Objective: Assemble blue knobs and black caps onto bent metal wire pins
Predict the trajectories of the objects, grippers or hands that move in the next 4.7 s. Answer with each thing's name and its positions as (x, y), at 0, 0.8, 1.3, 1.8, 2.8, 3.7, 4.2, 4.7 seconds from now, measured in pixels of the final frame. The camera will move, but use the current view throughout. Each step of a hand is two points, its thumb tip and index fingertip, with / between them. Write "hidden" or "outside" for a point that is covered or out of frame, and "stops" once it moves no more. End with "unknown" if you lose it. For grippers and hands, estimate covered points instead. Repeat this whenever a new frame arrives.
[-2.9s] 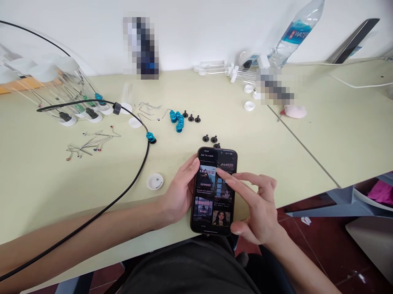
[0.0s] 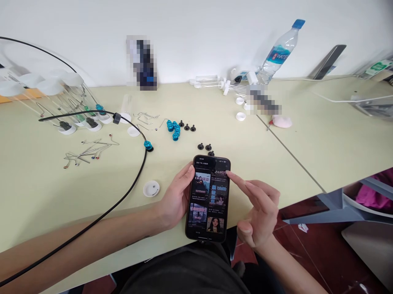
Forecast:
right hand: (243, 227)/(246, 179) (229, 234)/(230, 179) (230, 241)/(229, 188) (235, 240)/(232, 195) (231, 230)/(233, 186) (222, 229)/(223, 188) (233, 226)/(234, 184) (216, 238)/(218, 193)

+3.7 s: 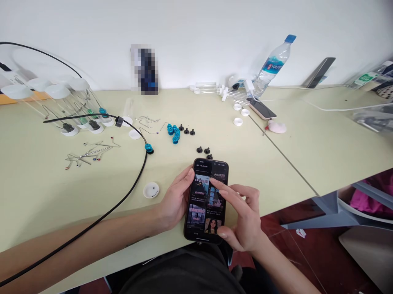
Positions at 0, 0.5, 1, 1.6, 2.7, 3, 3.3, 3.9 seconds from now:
right hand: (219, 229)/(221, 189) (230, 226)/(230, 186) (214, 238)/(216, 194) (228, 223)/(231, 184) (233, 223)/(230, 190) (222, 223)/(229, 174) (228, 222)/(236, 177) (240, 226)/(227, 200)

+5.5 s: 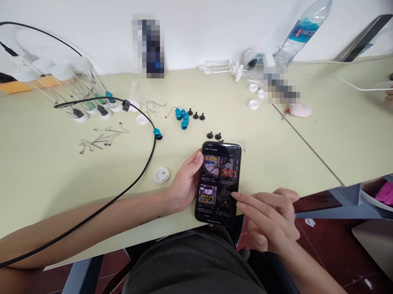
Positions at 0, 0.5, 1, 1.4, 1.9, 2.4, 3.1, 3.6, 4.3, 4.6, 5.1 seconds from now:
black smartphone in a dark case: (218, 184) (219, 183) (217, 184) (217, 184) (212, 174) (216, 184) (242, 196) (236, 204) (236, 203) (240, 192) (235, 179)
left hand: (204, 151)/(217, 155) (203, 151)/(216, 155) (203, 151)/(216, 155) (203, 150)/(217, 152) (189, 144)/(203, 143) (190, 146)/(203, 133) (204, 159)/(222, 149) (207, 172)/(239, 167) (205, 178)/(238, 161) (206, 169)/(235, 166) (207, 159)/(232, 161)
right hand: (253, 231)/(238, 207) (248, 230)/(236, 208) (249, 226)/(234, 200) (247, 212)/(231, 186) (230, 230)/(248, 171) (207, 222)/(236, 166) (226, 230)/(246, 171) (220, 236)/(241, 172) (216, 234)/(246, 173) (220, 221)/(255, 169) (222, 209)/(257, 163)

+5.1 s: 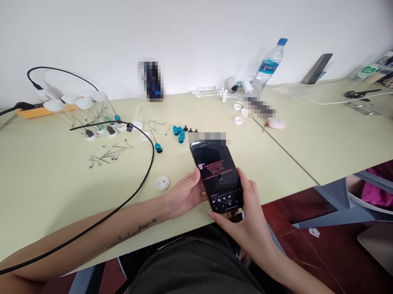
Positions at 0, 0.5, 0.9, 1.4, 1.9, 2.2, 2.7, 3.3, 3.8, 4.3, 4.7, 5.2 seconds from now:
black smartphone in a dark case: (217, 176) (216, 175) (216, 175) (216, 175) (214, 178) (216, 177) (292, 159) (293, 156) stops
left hand: (199, 165)/(220, 167) (200, 165)/(219, 166) (199, 166)/(220, 168) (200, 165)/(220, 167) (193, 162)/(219, 166) (200, 160)/(226, 165) (262, 161)/(273, 165) (228, 226)/(234, 235) (215, 242)/(225, 248) (215, 253)/(214, 254) (210, 256)/(210, 251) (210, 254)/(211, 251)
right hand: (215, 209)/(239, 167) (214, 207)/(238, 166) (212, 207)/(239, 165) (212, 206)/(238, 166) (215, 210)/(229, 169) (220, 209)/(225, 169) (302, 164)/(302, 158) (299, 167)/(307, 158) (210, 195)/(203, 185) stops

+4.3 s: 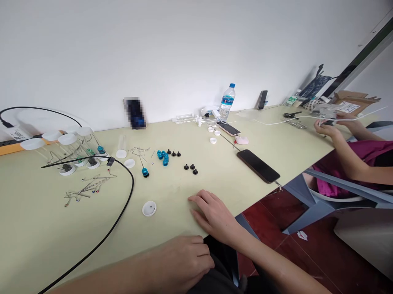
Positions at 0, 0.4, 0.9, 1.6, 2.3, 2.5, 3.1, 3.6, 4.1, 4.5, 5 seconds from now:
small black cap: (195, 171) (195, 171) (195, 171) (195, 171) (195, 171) (195, 171) (195, 171) (195, 171) (191, 167) (188, 166) (190, 171)
left hand: (207, 271)/(207, 273) (203, 278)/(203, 273) (203, 276)/(204, 272) (203, 276)/(204, 272) (204, 277)/(204, 273) (203, 273)/(204, 270) (208, 270)/(211, 261) (148, 185)/(152, 171) (146, 175)/(143, 166) (145, 173)/(146, 170) (142, 185)/(133, 171)
right hand: (194, 210)/(188, 202) (195, 210)/(189, 202) (194, 211)/(188, 202) (194, 211)/(188, 202) (208, 196)/(201, 187) (240, 170)/(239, 160) (211, 171)/(210, 158) (193, 172)/(192, 159) (186, 168)/(186, 165) (185, 166)/(185, 168) (239, 157)/(247, 147)

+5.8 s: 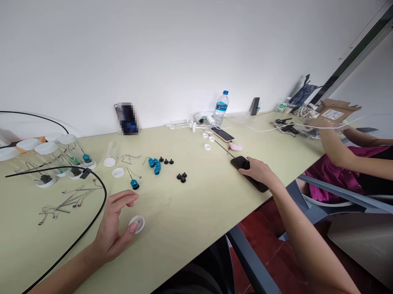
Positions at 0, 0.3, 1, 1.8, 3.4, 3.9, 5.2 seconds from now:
right hand: (240, 168)/(244, 165) (240, 169)/(244, 165) (235, 168)/(237, 155) (210, 177)/(209, 162) (219, 153)/(221, 144) (161, 139)/(161, 139) (139, 119)/(142, 130)

